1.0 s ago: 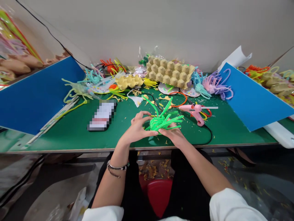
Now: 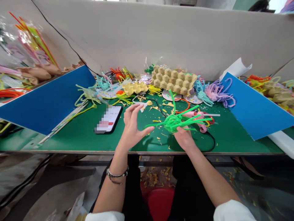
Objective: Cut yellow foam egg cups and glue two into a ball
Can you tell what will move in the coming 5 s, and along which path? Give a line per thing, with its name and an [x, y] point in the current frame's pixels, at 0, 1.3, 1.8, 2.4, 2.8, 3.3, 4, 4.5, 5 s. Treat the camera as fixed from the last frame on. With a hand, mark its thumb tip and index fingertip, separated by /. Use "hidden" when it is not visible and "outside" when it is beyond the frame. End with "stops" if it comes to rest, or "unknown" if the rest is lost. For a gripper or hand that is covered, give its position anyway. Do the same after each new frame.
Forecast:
green pipe-cleaner ball creature: [173, 123] [171, 122] [166, 126] [152, 134] [151, 138] [150, 139] [153, 136] [156, 137] [156, 137]
left hand: [155, 127]/[145, 106] [149, 121]/[149, 120] [149, 121]/[149, 120] [140, 122]/[139, 120] [146, 124]/[148, 124] [155, 123]/[158, 123] [154, 145]/[152, 128] [155, 145]/[154, 129] [128, 123]/[132, 117]
right hand: [176, 125]/[173, 119] [175, 125]/[171, 119] [170, 129]/[170, 128] [176, 127]/[175, 118] [176, 127]/[174, 123] [150, 135]/[150, 134] [161, 131]/[159, 132] [164, 133]/[162, 135] [163, 132]/[161, 134]

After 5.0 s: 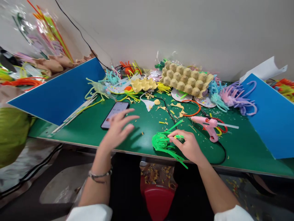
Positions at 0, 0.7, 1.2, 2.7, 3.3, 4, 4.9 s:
left hand: [134, 124]/[139, 117] [130, 122]/[129, 110] [160, 153]/[158, 134] [163, 152]/[162, 134] [164, 152]/[162, 134] stops
right hand: [170, 137]/[167, 139] [168, 135]/[167, 137] [172, 137]/[171, 140] [173, 140]/[171, 142] [174, 142]/[171, 143] [177, 146]/[170, 144] [173, 147]/[171, 143]

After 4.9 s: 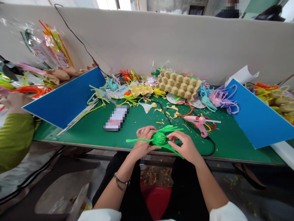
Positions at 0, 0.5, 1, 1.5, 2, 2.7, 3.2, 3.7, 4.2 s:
green pipe-cleaner ball creature: [160, 139] [161, 138] [162, 138] [164, 137] [195, 66] [186, 73] stops
yellow six-cup egg carton piece: [142, 90] [142, 90] [142, 90] [142, 90] [142, 90] [139, 89] [142, 73] [154, 116] [155, 123]
left hand: [162, 146]/[159, 133] [165, 148]/[159, 130] [167, 148]/[160, 129] [170, 147]/[163, 126] [172, 144]/[170, 143] [160, 131]/[156, 140] [159, 130]/[158, 136] [142, 123]/[143, 111] [150, 125]/[147, 116]
right hand: [168, 141]/[166, 138] [163, 148]/[160, 129] [162, 148]/[159, 131] [166, 146]/[163, 132] [197, 75]/[198, 61] [144, 97]/[144, 93] [150, 78]/[149, 78] [166, 117]/[165, 117] [168, 126]/[167, 123]

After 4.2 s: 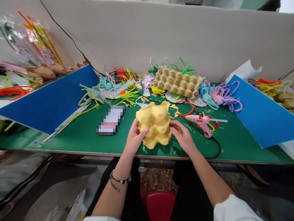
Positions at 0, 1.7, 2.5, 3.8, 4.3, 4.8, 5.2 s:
yellow six-cup egg carton piece: [154, 125] [162, 144] [168, 151] [164, 161] [138, 142] [157, 133] [163, 138]
left hand: [149, 127]/[146, 116] [162, 149]/[158, 139] unknown
right hand: [170, 128]/[167, 124] [178, 128]/[181, 140] [187, 130]/[179, 141] [200, 126]/[196, 130] [182, 172]/[170, 179] [192, 141]/[166, 155] [191, 123]/[172, 124]

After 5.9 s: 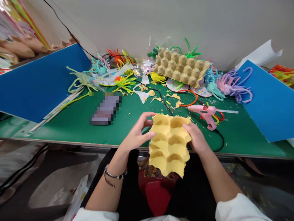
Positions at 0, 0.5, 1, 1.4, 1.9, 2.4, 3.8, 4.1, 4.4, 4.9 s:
yellow six-cup egg carton piece: [169, 144] [163, 146] [166, 155] [169, 155] [165, 148] [165, 150] [144, 140] [155, 145] [157, 144] [160, 145]
left hand: [156, 132]/[158, 117] [158, 125]/[160, 126] [161, 128]/[162, 132] [162, 129]/[162, 133] [161, 129]/[161, 132] [162, 131]/[161, 134] [120, 118]/[129, 118] [142, 129]/[149, 129] [147, 131]/[151, 130] [149, 132]/[152, 130]
right hand: [181, 123]/[175, 121] [175, 127]/[178, 131] [181, 131]/[187, 142] [187, 125]/[187, 137] [181, 126]/[182, 132] [178, 130]/[185, 140] [187, 137]/[178, 135] [171, 138]/[174, 138] [171, 135]/[176, 140] [175, 135]/[181, 137]

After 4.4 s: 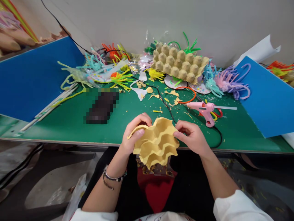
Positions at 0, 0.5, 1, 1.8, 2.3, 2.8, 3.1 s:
yellow six-cup egg carton piece: [155, 142] [158, 142] [158, 140] [159, 155] [158, 151] [156, 147] [157, 146]
left hand: [145, 128]/[149, 128] [147, 130]/[150, 128] [146, 131]/[149, 130] [151, 131]/[152, 135] [149, 129]/[151, 131] [147, 124]/[150, 127] [148, 122]/[149, 125]
right hand: [170, 132]/[175, 137] [173, 133]/[180, 134] [175, 133]/[184, 138] [178, 144]/[182, 151] [173, 141]/[183, 145] [172, 138]/[178, 142] [173, 138]/[180, 141]

